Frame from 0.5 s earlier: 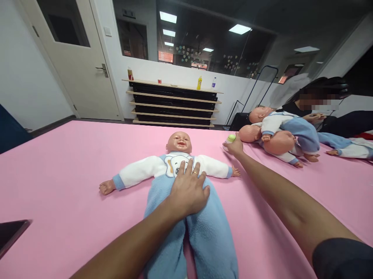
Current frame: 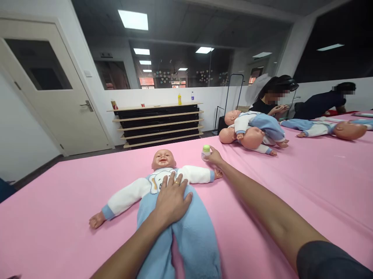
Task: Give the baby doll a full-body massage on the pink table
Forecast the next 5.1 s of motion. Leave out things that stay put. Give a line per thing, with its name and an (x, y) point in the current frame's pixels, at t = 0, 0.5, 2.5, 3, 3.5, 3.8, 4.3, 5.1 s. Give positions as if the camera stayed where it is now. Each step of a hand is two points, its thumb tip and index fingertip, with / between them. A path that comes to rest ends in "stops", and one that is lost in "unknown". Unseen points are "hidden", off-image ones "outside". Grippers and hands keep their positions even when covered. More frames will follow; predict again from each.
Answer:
left hand: (190, 193)/(190, 181) (196, 140)/(202, 145) unknown

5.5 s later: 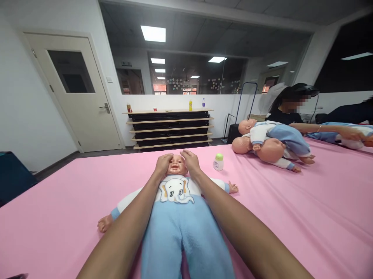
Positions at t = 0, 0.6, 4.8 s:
right hand: (182, 152)/(181, 151) (178, 159)/(176, 157) (179, 158)/(178, 155)

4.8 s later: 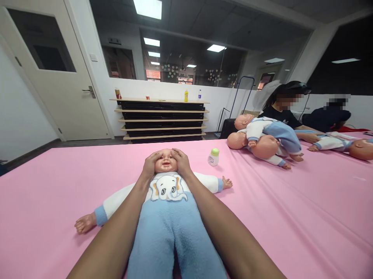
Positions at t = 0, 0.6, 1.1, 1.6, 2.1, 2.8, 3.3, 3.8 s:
right hand: (173, 152)/(172, 149) (166, 170)/(174, 148) (168, 171)/(174, 149) (171, 170)/(175, 149) (170, 170)/(175, 149) (169, 170)/(175, 149) (171, 166)/(174, 149) (174, 164)/(174, 149)

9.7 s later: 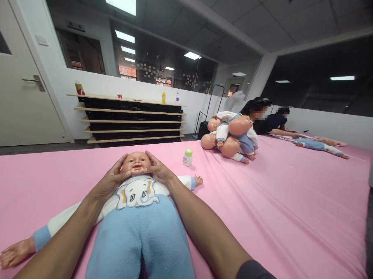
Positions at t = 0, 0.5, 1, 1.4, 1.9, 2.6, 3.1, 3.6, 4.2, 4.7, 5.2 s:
right hand: (143, 172)/(146, 152) (141, 172)/(147, 151) (138, 173)/(147, 151) (142, 170)/(146, 151) (142, 170)/(147, 151) (142, 166)/(147, 151) (141, 169)/(147, 151) (142, 170)/(147, 151) (141, 171)/(147, 151) (140, 172)/(147, 151) (148, 162)/(147, 151)

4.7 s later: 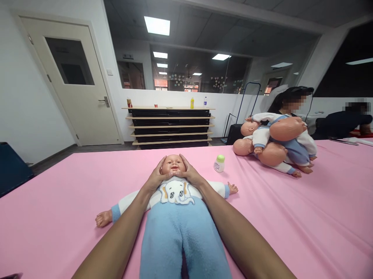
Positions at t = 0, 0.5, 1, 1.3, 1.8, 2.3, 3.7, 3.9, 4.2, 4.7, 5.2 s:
left hand: (173, 174)/(166, 157) (169, 171)/(166, 158) (167, 166)/(165, 159) (165, 169)/(161, 161) (185, 148)/(183, 146) (207, 152)/(210, 157) (183, 194)/(184, 183) (184, 197)/(188, 189) (180, 195)/(182, 184) (184, 211)/(188, 192) (183, 199)/(185, 187)
right hand: (177, 174)/(181, 155) (183, 166)/(181, 155) (183, 162)/(181, 157) (187, 167)/(185, 162) (212, 174)/(208, 165) (219, 165)/(218, 149) (164, 213)/(160, 197) (165, 217)/(162, 193) (169, 217)/(175, 181) unknown

